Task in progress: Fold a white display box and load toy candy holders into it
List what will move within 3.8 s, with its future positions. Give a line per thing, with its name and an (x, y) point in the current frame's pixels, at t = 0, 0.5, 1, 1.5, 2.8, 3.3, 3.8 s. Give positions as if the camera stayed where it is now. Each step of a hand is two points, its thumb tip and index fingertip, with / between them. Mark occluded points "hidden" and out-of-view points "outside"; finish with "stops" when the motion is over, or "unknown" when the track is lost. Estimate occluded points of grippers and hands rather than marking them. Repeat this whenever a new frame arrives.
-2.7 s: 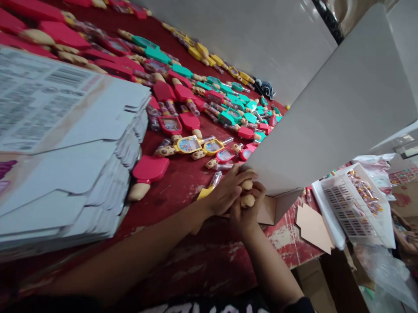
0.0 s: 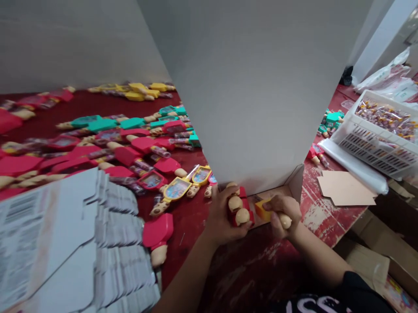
bunch of red toy candy holders: (240, 210) (237, 207) (259, 214) (283, 200) (279, 199) stops
yellow toy candy holder: (270, 212) (258, 191) (290, 206) (308, 190) (292, 188) stops
yellow toy candy holder: (176, 190) (176, 190) (176, 190) (176, 190) hidden hidden (339, 211)
left hand: (245, 218)/(237, 190) (245, 218)/(235, 191) (267, 225)/(260, 198) (292, 219)/(285, 185) unknown
right hand: (272, 215)/(270, 216) (245, 188)/(252, 188) (290, 199)/(293, 204) (299, 183)/(301, 190) (282, 206)/(287, 198) unknown

